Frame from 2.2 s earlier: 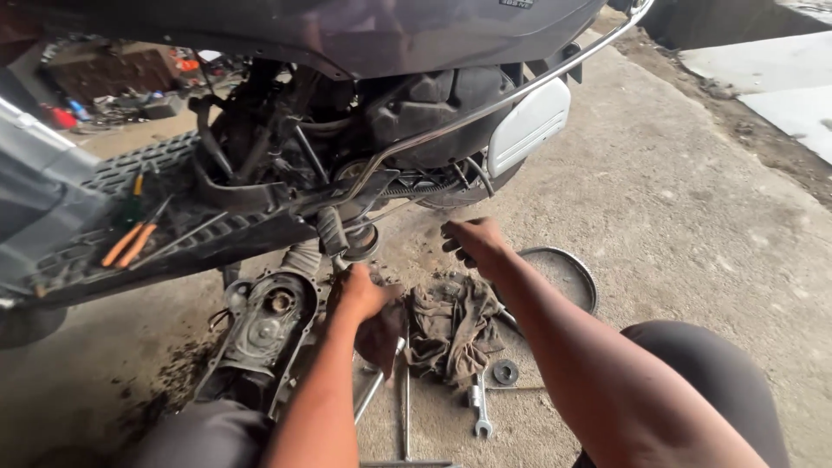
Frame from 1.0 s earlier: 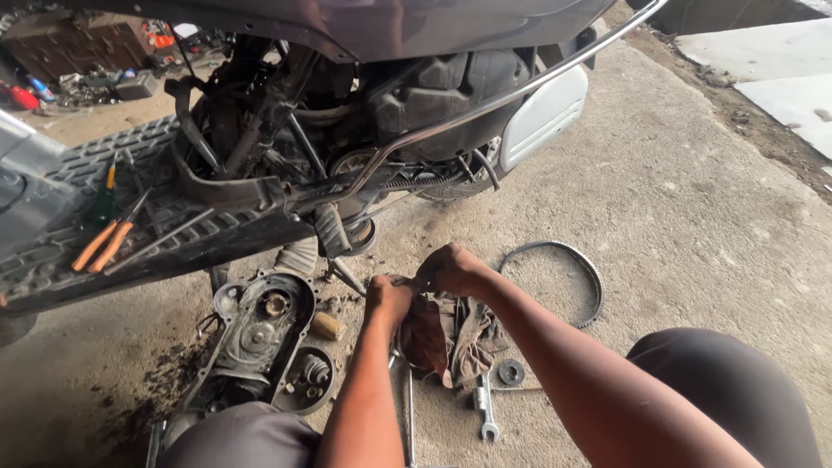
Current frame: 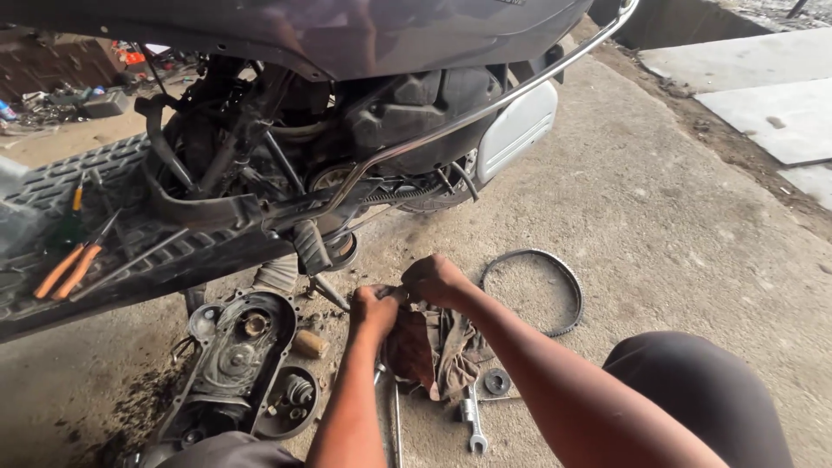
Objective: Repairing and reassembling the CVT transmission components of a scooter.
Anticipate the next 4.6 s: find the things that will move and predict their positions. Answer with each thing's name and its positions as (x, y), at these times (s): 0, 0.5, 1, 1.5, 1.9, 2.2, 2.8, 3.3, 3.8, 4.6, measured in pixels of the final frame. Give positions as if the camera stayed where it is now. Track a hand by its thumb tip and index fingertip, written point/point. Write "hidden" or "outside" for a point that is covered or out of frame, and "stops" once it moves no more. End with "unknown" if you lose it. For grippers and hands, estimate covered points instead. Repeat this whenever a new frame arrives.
small reddish-brown rag: (411, 347) (410, 346) (403, 351) (413, 348) (408, 348) (410, 343) (403, 336) (391, 331) hidden hidden
small round toothed metal washer: (399, 292) (401, 289) (396, 292) (403, 290) (392, 288) (394, 288) (409, 274) (407, 264) (399, 267) hidden
left hand: (402, 293)/(386, 291) (394, 285)/(377, 292) (391, 285)/(378, 295) (395, 286)/(382, 296) (398, 286)/(388, 287) (398, 283)/(379, 289) (389, 276)/(378, 278) (376, 261)/(372, 285) (428, 438)/(407, 432) (444, 385)/(415, 347)
right hand: (409, 288)/(411, 291) (412, 286)/(406, 288) (405, 287)/(402, 289) (413, 292)/(411, 290) (398, 292)/(391, 281) (404, 288)/(398, 279) (402, 270)/(401, 266) (403, 268)/(398, 263) (397, 268)/(393, 266) (406, 235)/(395, 226)

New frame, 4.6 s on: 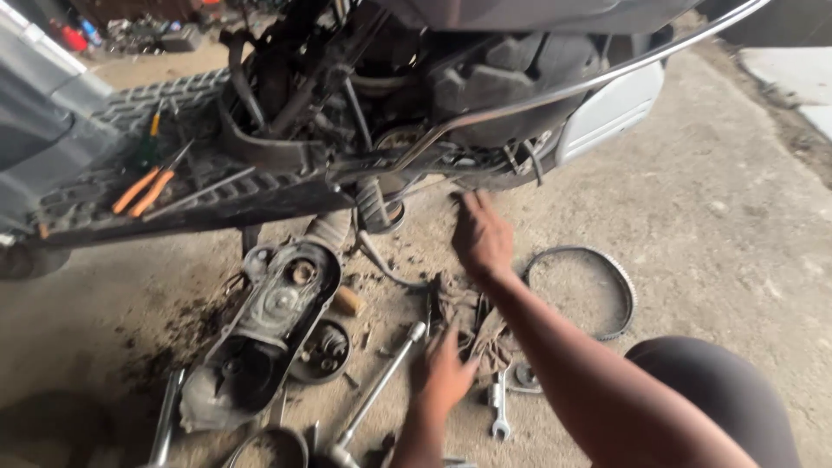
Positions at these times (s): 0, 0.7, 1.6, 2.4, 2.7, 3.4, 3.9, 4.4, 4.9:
large grey-brown cloth: (476, 325) (476, 325) (476, 325) (476, 325) (476, 325) (476, 325) (476, 325) (496, 286) (649, 195)
small round toothed metal washer: hidden hidden (469, 246) (468, 244) (473, 244) (492, 247) (518, 248) hidden hidden
metal starter pinion gear: (333, 344) (333, 344) (335, 332) (403, 350) (398, 340) (337, 345) stops
left hand: (478, 363)/(454, 322) (483, 287)/(476, 255) (355, 336)/(321, 325) (382, 334)/(409, 345) (389, 331)/(399, 352) (393, 334)/(391, 339) (462, 356)/(451, 324) (489, 245)/(490, 237) (409, 293)/(412, 293)
right hand: (467, 208)/(456, 198) (491, 180)/(487, 172) (476, 245)/(470, 238) (466, 248)/(464, 241) (473, 244)/(467, 239) (501, 244)/(491, 245) (525, 242)/(518, 240) (496, 272)/(501, 264) (726, 119)/(730, 121)

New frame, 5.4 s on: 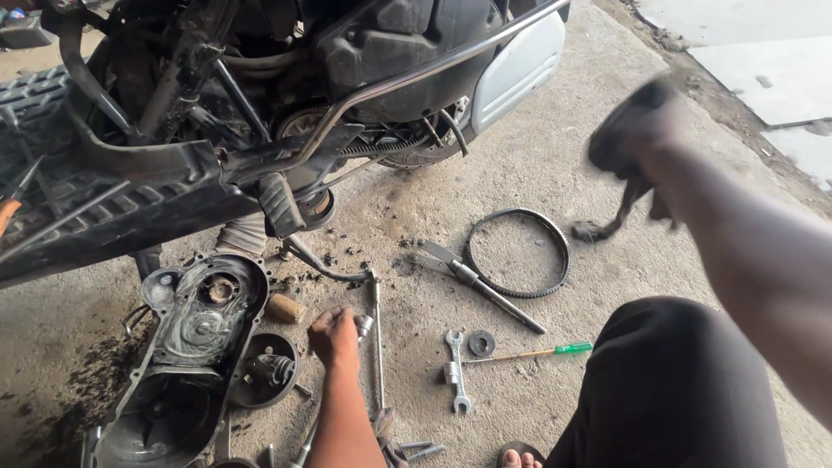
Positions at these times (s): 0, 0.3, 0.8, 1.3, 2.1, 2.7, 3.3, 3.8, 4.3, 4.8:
large grey-brown cloth: (627, 149) (585, 253) stops
aluminium CVT cover: (186, 360) (186, 360) (186, 360) (186, 360) (186, 360) (186, 360) (186, 360) (172, 374) (108, 388) (57, 390)
left hand: (349, 309)/(352, 312) (376, 330)/(376, 333) (375, 350)/(374, 351) (365, 362)/(365, 362) (417, 318)/(408, 309) (268, 264)/(265, 261) (132, 409)/(114, 378) (107, 436)/(103, 429) (31, 452)/(8, 430) outside
right hand: (616, 146)/(626, 127) (532, 211)/(551, 216) (429, 315)/(432, 311) (402, 318)/(403, 317) (431, 302)/(433, 301) (422, 287)/(421, 289) (427, 308)/(426, 306) (440, 315)/(439, 317) (440, 314)/(440, 313) (446, 313)/(447, 319)

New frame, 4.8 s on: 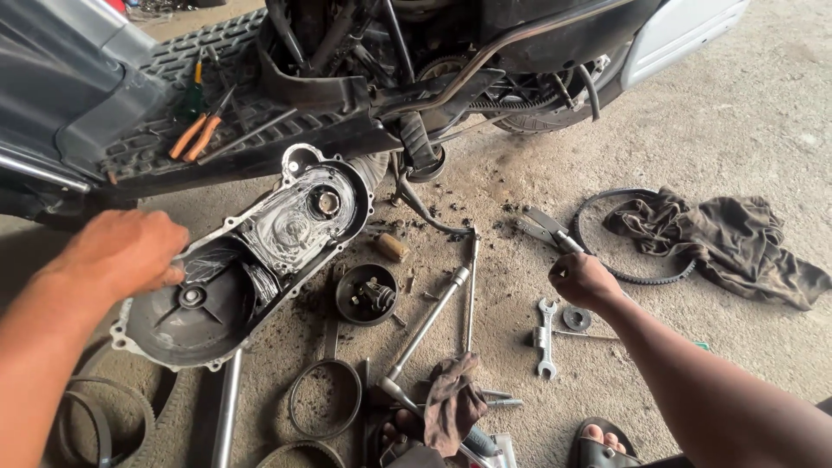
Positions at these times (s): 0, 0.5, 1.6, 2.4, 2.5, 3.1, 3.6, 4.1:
aluminium CVT cover: (247, 260) (309, 281) (317, 283) stops
chrome socket wrench with thick extension: (428, 324) (428, 324) (428, 324) (438, 309) (439, 310) (492, 326) (464, 353) (464, 353)
left hand: (178, 280)/(161, 259) (255, 330)/(243, 315) (469, 280)/(452, 274) (442, 312)/(435, 311) (441, 312)/(435, 312) (484, 312)/(473, 315) (503, 269)/(522, 289) (513, 310)/(517, 326)
right hand: (554, 275)/(554, 282) (564, 280)/(565, 286) (554, 288)/(549, 290) (552, 302)/(551, 307) (552, 303)/(551, 306) (555, 303)/(549, 304) (535, 279)/(525, 258) (549, 314)/(542, 313)

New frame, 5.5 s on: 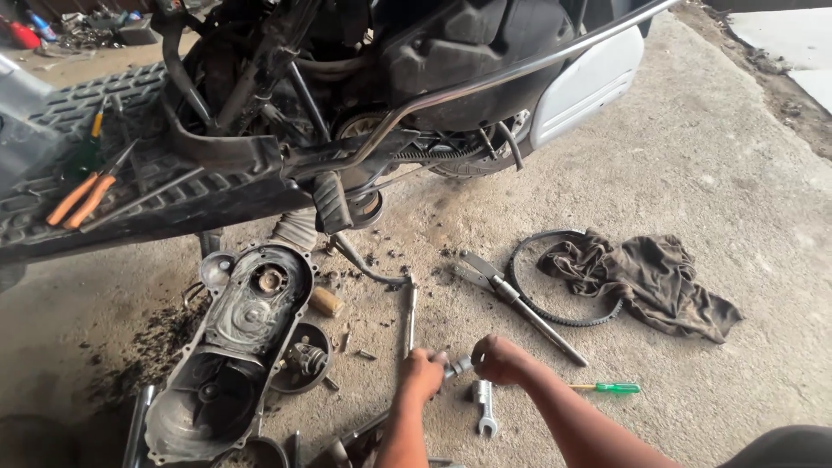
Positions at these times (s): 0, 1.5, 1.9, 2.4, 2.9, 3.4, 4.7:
small round toothed metal washer: hidden hidden (445, 347) (437, 342) (431, 331) hidden hidden
green-handled screwdriver: (588, 387) (588, 387) (588, 387) (588, 387) (588, 387) (580, 378) (624, 384)
left hand: (442, 353)/(437, 358) (447, 335)/(449, 338) (444, 320)/(449, 325) (413, 309)/(448, 322) (434, 329)/(441, 318) (425, 335)/(427, 337) (473, 333)/(475, 342)
right hand: (482, 367)/(474, 366) (476, 358)/(469, 347) (454, 354)/(450, 332) (473, 306)/(491, 242) (478, 258)/(506, 194) (532, 360)/(520, 333) (622, 339)/(624, 348)

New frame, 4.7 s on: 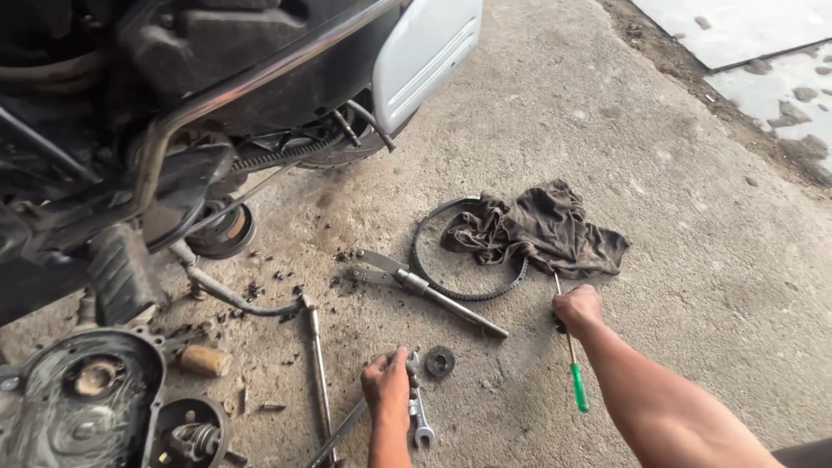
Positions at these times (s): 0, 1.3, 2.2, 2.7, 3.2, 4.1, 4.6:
green-handled screwdriver: (571, 348) (537, 368) (485, 405) stops
left hand: (404, 352)/(409, 360) (396, 338)/(401, 346) (360, 366)/(367, 348) (366, 327)/(372, 347) (314, 252)/(295, 265) (132, 287)/(122, 306) (240, 350)/(239, 343)
right hand: (560, 301)/(563, 310) (550, 320)/(553, 336) (472, 284)/(446, 294) (403, 371)/(402, 376) (395, 203)/(398, 205) outside outside

